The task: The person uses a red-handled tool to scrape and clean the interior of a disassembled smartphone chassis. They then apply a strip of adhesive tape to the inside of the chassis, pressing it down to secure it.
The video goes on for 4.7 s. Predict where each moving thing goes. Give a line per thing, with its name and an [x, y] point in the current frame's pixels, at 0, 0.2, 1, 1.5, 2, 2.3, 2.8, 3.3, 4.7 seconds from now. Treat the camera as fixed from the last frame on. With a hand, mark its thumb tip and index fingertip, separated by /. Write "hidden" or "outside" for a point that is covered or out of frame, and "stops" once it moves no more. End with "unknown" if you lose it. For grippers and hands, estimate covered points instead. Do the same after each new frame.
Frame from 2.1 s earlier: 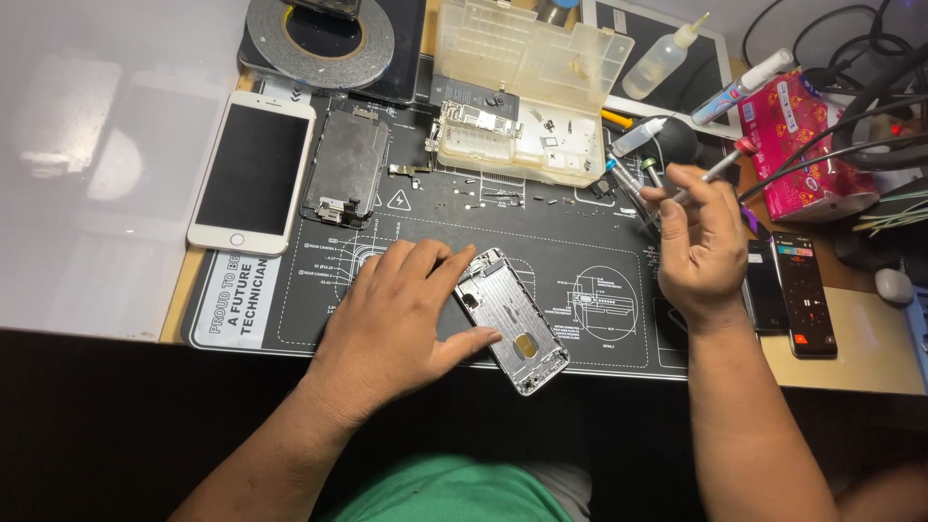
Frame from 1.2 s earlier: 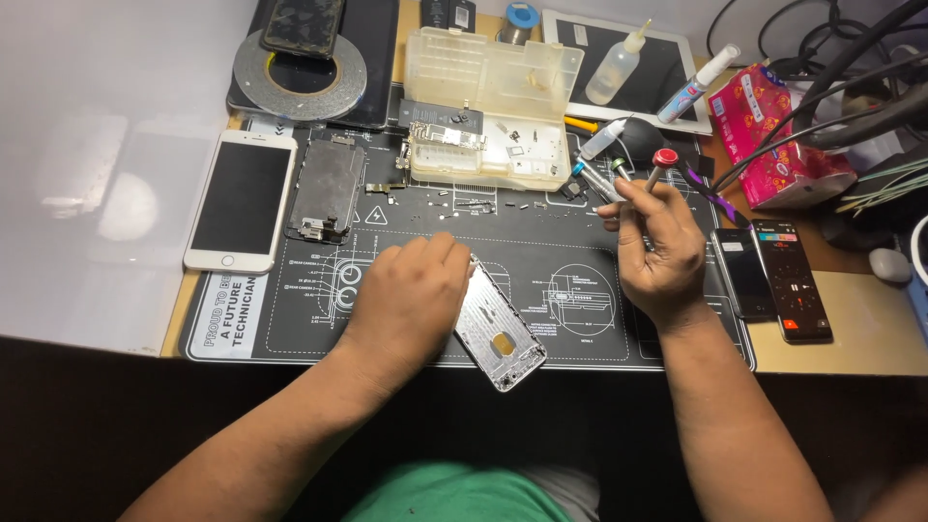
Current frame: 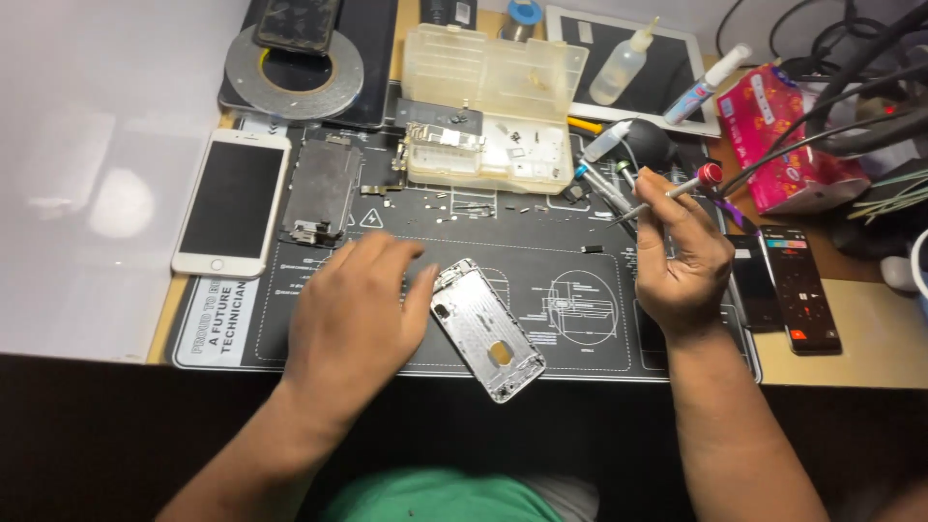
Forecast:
silver phone chassis: [486, 329] [486, 329] [503, 348] stops
red-capped precision screwdriver: [667, 196] [650, 204] [604, 272] [595, 280] [586, 282] [580, 284] [567, 279] [573, 279] [654, 224]
left hand: [431, 271]/[421, 255] [461, 324]/[425, 270] [509, 344]/[508, 305] stops
right hand: [649, 208]/[641, 180] [629, 216]/[621, 192] [579, 289]/[651, 238] [576, 294]/[639, 246] [568, 294]/[625, 251] [561, 297]/[611, 259] [562, 286]/[578, 255] [571, 287]/[595, 254] [623, 249]/[671, 201]

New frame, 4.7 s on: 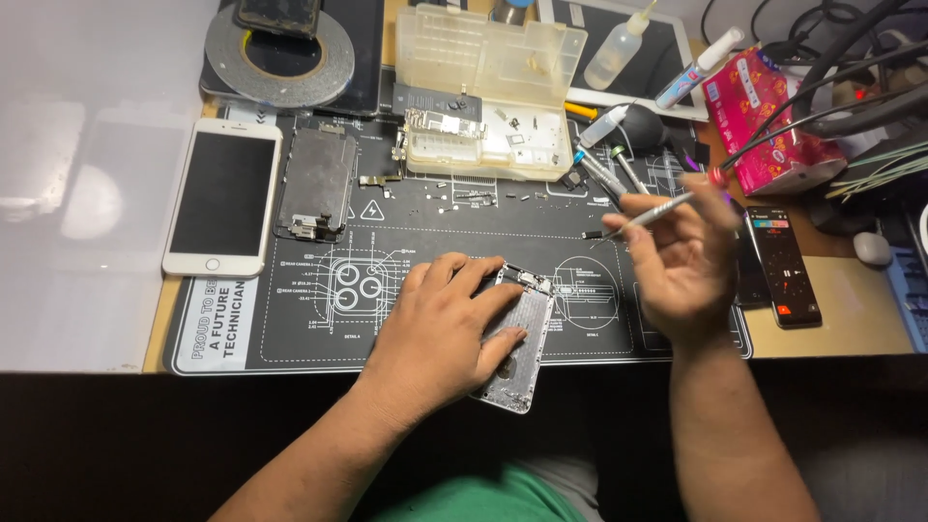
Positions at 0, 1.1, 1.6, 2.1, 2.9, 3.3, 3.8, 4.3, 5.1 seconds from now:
red-capped precision screwdriver: [663, 209] [670, 186] [616, 270] [600, 262] [594, 275] [604, 260] [598, 259] [597, 266] [665, 178]
left hand: [519, 336]/[515, 290] [516, 332]/[514, 292] [517, 331]/[512, 291] [518, 331]/[513, 290] [515, 329]/[511, 289] [516, 328]/[513, 291] [499, 310]/[511, 291] stops
right hand: [630, 234]/[682, 186] [644, 210]/[662, 166] [588, 284]/[644, 235] [583, 286]/[656, 229] [600, 274]/[622, 235] [584, 278]/[615, 235] [571, 289]/[624, 235] [571, 292]/[643, 224] [620, 225]/[635, 175]

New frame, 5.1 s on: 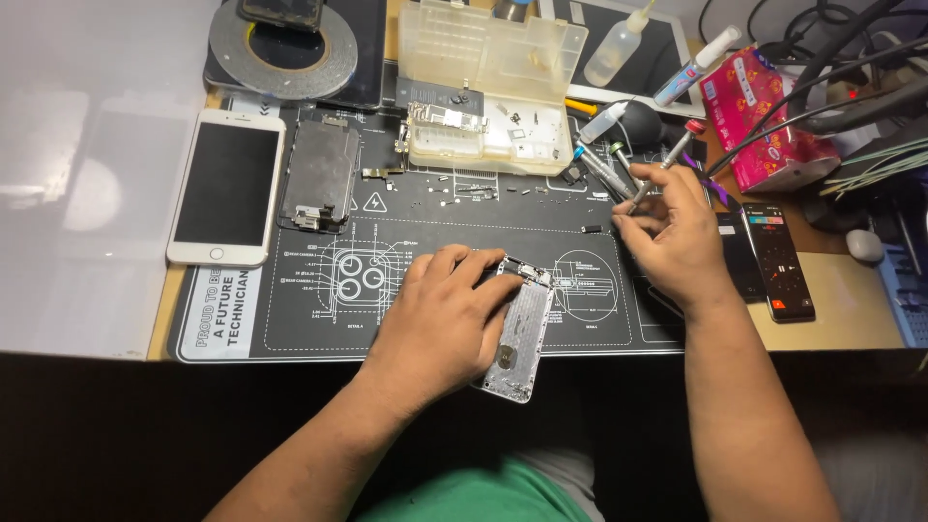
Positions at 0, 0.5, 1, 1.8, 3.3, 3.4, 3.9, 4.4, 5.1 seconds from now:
silver phone chassis: [516, 331] [516, 329] [501, 309] stops
red-capped precision screwdriver: [666, 162] [678, 160] [652, 213] [679, 236] stops
grey roll of adhesive tape: [283, 48] [283, 48] [283, 48] [285, 47] [473, 296] [469, 296] [474, 297] [502, 295] [470, 297]
left hand: [500, 303]/[513, 287] [498, 302]/[512, 274] [471, 276]/[490, 222] [291, 101]/[295, 65] [449, 344]/[479, 311] [449, 348]/[478, 313] [463, 348]/[476, 317] [502, 340]/[500, 313] [442, 357]/[477, 315]
right hand: [620, 218]/[634, 168] [655, 199]/[649, 172] [651, 249]/[631, 233] [641, 248]/[627, 233] [523, 341]/[526, 310] [515, 336]/[515, 307] [501, 352]/[494, 335] [542, 348]/[519, 330] [534, 347]/[539, 302]

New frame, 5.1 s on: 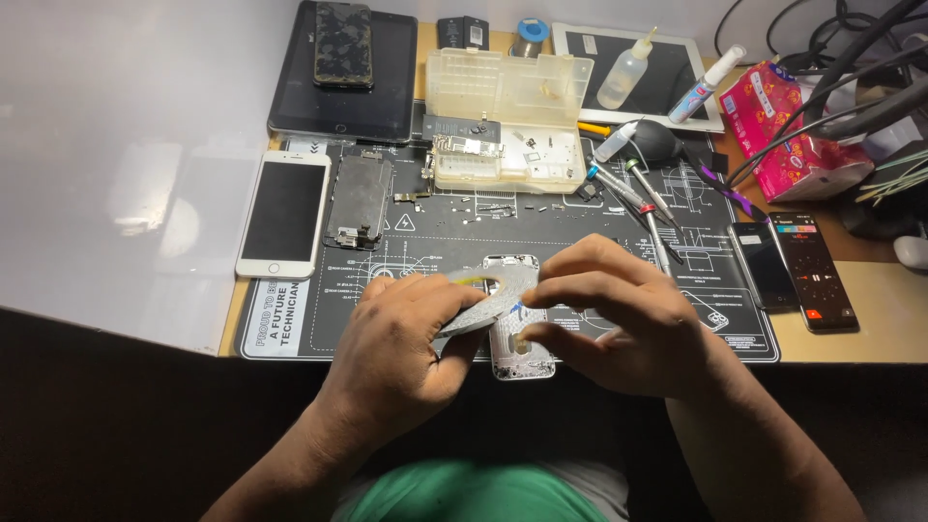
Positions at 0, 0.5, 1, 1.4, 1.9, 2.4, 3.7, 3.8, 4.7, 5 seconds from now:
grey roll of adhesive tape: [476, 297] [476, 307] [471, 298] [474, 305] [471, 301] [466, 295] [469, 314] [470, 314] [468, 315] [479, 322]
left hand: [455, 352]/[486, 316] [459, 357]/[485, 330] [459, 365]/[491, 281] [461, 377]/[497, 285] [466, 378]/[494, 282] [519, 366]/[483, 287] [503, 378]/[510, 314] [505, 379]/[511, 316] [519, 381]/[523, 335] [519, 382]/[523, 339]
right hand: [528, 338]/[532, 298] [514, 340]/[511, 331] [536, 324]/[540, 312] [534, 329]/[531, 315] [536, 324]/[533, 309] [518, 359]/[525, 329] [534, 379]/[580, 342] [533, 376]/[557, 330] [533, 395]/[516, 374] [570, 431]/[549, 415]

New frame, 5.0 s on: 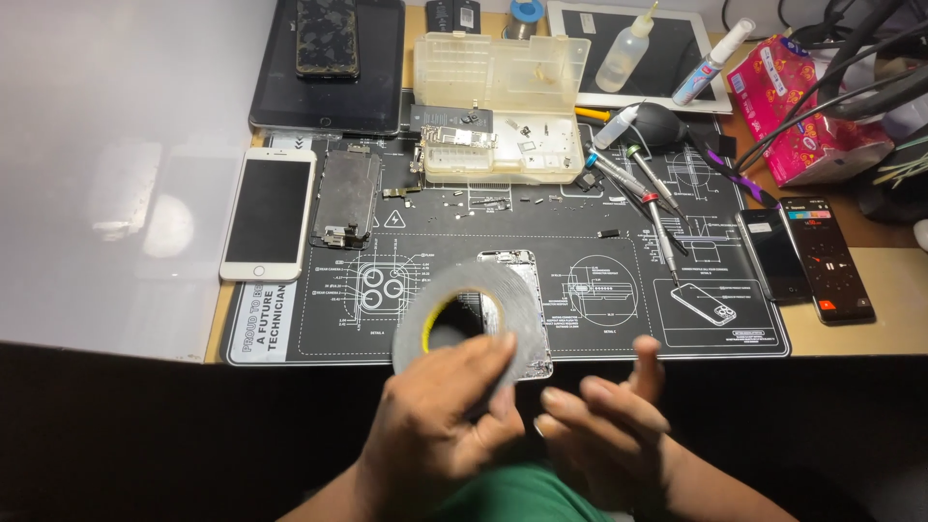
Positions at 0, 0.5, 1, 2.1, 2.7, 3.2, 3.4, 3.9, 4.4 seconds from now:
grey roll of adhesive tape: [467, 328] [330, 59] [317, 76] stops
thin strip of adhesive tape: hidden [589, 275] [593, 278] hidden [504, 289] stops
left hand: [510, 391]/[513, 345] [381, 96]/[382, 47] [345, 108]/[353, 97] [498, 322]/[484, 268] [487, 321]/[459, 245] [476, 322]/[492, 311] [483, 320]/[488, 315] [490, 325]/[499, 309] [501, 326]/[497, 318]
right hand: [565, 440]/[543, 423] [612, 285]/[591, 265] [602, 287]/[587, 265] [580, 264]/[569, 241] [523, 272]/[525, 277] [508, 282]/[515, 283] [507, 277]/[513, 278] [501, 280]/[509, 279] [510, 262]/[508, 256]

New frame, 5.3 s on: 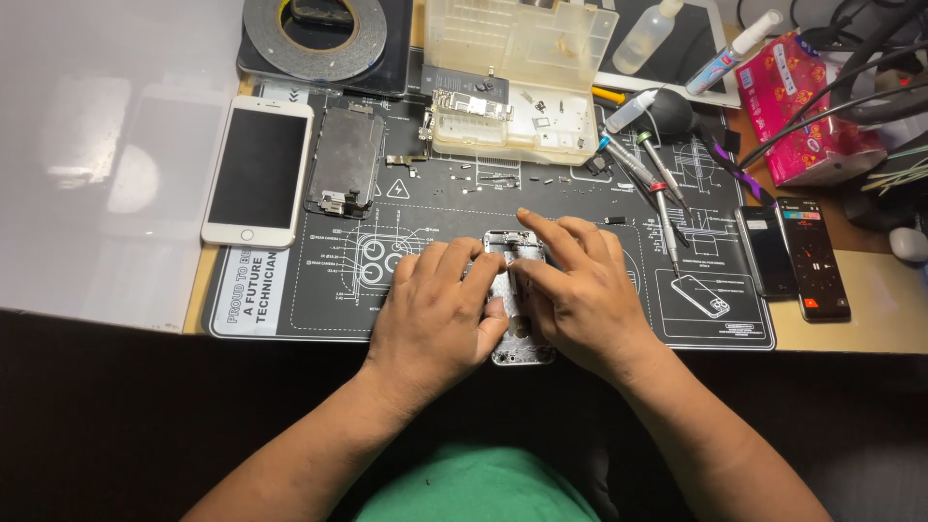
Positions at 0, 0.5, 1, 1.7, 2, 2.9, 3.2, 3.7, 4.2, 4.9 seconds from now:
grey roll of adhesive tape: [315, 26] [315, 26] [315, 26] [315, 26] [315, 26] [321, 21] [319, 19] [443, 134] [485, 263] [500, 270]
left hand: [494, 301]/[497, 270] [494, 302]/[503, 250] [492, 303]/[503, 244] [339, 80]/[349, 57] [383, 129]/[391, 113] [303, 71]/[319, 47] [324, 76]/[325, 46] [461, 241]/[448, 142] [541, 344]/[521, 277] [524, 335]/[540, 283]
right hand: [531, 273]/[520, 273] [533, 271]/[518, 264] [540, 316]/[522, 311] [589, 275]/[571, 262] [584, 274]/[572, 263] [585, 272]/[569, 266] [578, 282]/[568, 267] [606, 295]/[591, 275] [550, 303]/[547, 285] [581, 290]/[617, 257]

